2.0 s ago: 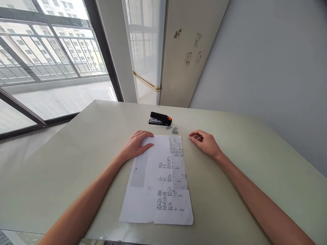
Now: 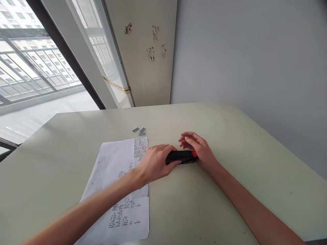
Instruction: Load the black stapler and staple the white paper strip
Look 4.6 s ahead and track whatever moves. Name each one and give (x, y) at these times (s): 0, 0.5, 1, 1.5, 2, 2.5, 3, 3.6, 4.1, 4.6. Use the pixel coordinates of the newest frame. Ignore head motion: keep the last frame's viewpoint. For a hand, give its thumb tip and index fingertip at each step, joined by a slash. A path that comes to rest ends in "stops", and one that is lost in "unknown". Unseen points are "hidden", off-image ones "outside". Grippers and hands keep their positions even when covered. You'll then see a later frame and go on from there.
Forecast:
black stapler: (181, 157) (178, 158) (173, 159) (178, 159) stops
strip of staples: (142, 134) (142, 134) (142, 134) (142, 134) (142, 134) (145, 135) (146, 134) (150, 144) (149, 148) (158, 162)
left hand: (179, 161)/(176, 156) (159, 166)/(160, 156) (161, 167)/(160, 162) (154, 169)/(150, 171) (147, 166)/(140, 165) (143, 134)/(139, 134) (147, 134)/(146, 132) (149, 140)/(151, 144) (144, 144)/(154, 150) (156, 162)/(161, 161)
right hand: (185, 136)/(182, 138) (186, 136)/(183, 137) (174, 147)/(171, 148) (175, 166)/(176, 160) (175, 166)/(179, 160) (174, 166)/(177, 159) stops

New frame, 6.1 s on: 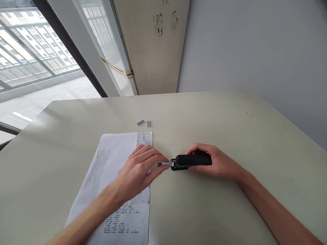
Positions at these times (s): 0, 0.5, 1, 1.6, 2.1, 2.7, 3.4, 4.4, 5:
black stapler: (193, 160) (193, 160) (192, 160) (193, 160) (193, 161) (192, 170) (188, 174) (186, 173) (185, 173)
white printed paper: (115, 185) (115, 185) (115, 185) (115, 185) (115, 185) (115, 185) (115, 185) (123, 199) (117, 215)
left hand: (168, 166)/(170, 164) (168, 166)/(169, 163) (167, 166)/(167, 163) (167, 168)/(167, 165) (165, 171)/(165, 163) (170, 183)/(168, 180) (174, 179)/(169, 175) (141, 139)/(133, 141) (137, 146)/(130, 152)
right hand: (188, 169)/(187, 160) (189, 170)/(187, 161) (189, 170)/(187, 161) (188, 169)/(187, 161) (188, 170)/(188, 161) (201, 144)/(191, 158) (200, 145)/(190, 161) (181, 183)/(182, 172) (181, 182)/(181, 171)

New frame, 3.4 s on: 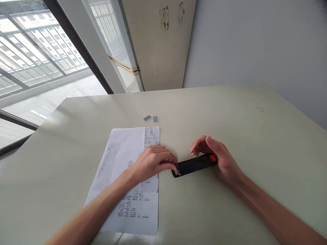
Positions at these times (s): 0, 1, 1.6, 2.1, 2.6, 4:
black stapler: (195, 165) (192, 164) (192, 164) (193, 164) (194, 168) (181, 170)
white printed paper: (129, 178) (132, 188) (127, 199) (141, 203) (157, 214) (157, 214)
left hand: (181, 169)/(175, 166) (148, 133)/(140, 135) (144, 138)/(137, 144) (148, 135)/(140, 146) (158, 190)/(163, 179) (176, 214)/(181, 187)
right hand: (206, 137)/(196, 153) (187, 174)/(188, 163) (187, 172)/(188, 163) (187, 173)/(189, 164) (190, 159)/(185, 154) (167, 157)/(168, 147)

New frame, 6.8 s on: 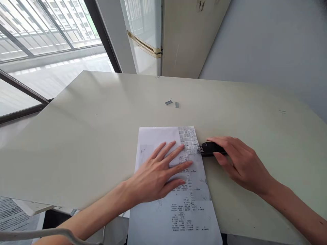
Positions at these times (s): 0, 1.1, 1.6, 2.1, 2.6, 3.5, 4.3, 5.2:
black stapler: (213, 148) (225, 122) (235, 123) (194, 112) (178, 122) stops
white printed paper: (171, 185) (171, 185) (171, 185) (222, 179) (265, 147) (269, 148) stops
left hand: (185, 182)/(194, 163) (195, 180)/(208, 166) (230, 132)/(236, 114) (192, 111)/(190, 106) (173, 127)/(171, 111) (170, 129)/(168, 114) (142, 100)/(148, 102) (138, 101)/(147, 104)
right hand: (215, 152)/(206, 141) (226, 123)/(222, 115) (230, 178)/(225, 159) (230, 184)/(228, 159) (272, 148)/(261, 132) (194, 114)/(186, 115) stops

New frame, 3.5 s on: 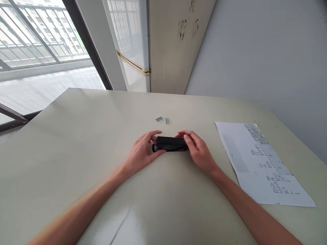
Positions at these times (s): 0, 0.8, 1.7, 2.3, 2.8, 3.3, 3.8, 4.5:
black stapler: (170, 144) (171, 143) (170, 144) (170, 144) (171, 145) (173, 145) (172, 154) (172, 157)
left hand: (164, 150)/(161, 134) (134, 122)/(140, 123) (130, 123)/(140, 125) (107, 116)/(123, 118) (126, 117)/(138, 127) (134, 127)/(144, 126) (138, 130)/(145, 127) (148, 134)/(148, 129)
right hand: (185, 134)/(178, 135) (187, 135)/(179, 135) (186, 136)/(179, 136) (186, 136)/(179, 137) (173, 149)/(175, 143) (178, 145)/(176, 141) (178, 148)/(171, 146) (178, 153)/(171, 149)

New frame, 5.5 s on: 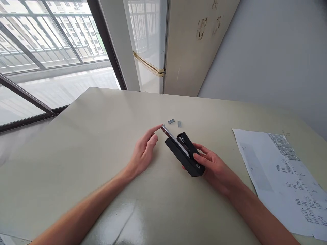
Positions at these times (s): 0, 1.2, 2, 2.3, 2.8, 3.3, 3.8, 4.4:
black stapler: (186, 154) (187, 151) (189, 151) (188, 152) (188, 153) (187, 149) (167, 128) (166, 128)
strip of staples: hidden hidden hidden hidden hidden hidden (152, 145) (161, 154)
left hand: (154, 135)/(163, 127) (162, 134)/(162, 138) (165, 144)/(165, 142) (166, 152)/(164, 141) (169, 154)/(171, 152) (166, 144)/(168, 142) (148, 130)/(159, 131) (156, 133)/(175, 142)
right hand: (193, 152)/(187, 145) (191, 157)/(195, 147) (192, 158)/(194, 148) (190, 158)/(193, 148) (189, 159)/(192, 149) (190, 154)/(191, 145) (174, 132)/(173, 122) (161, 159)/(160, 150)

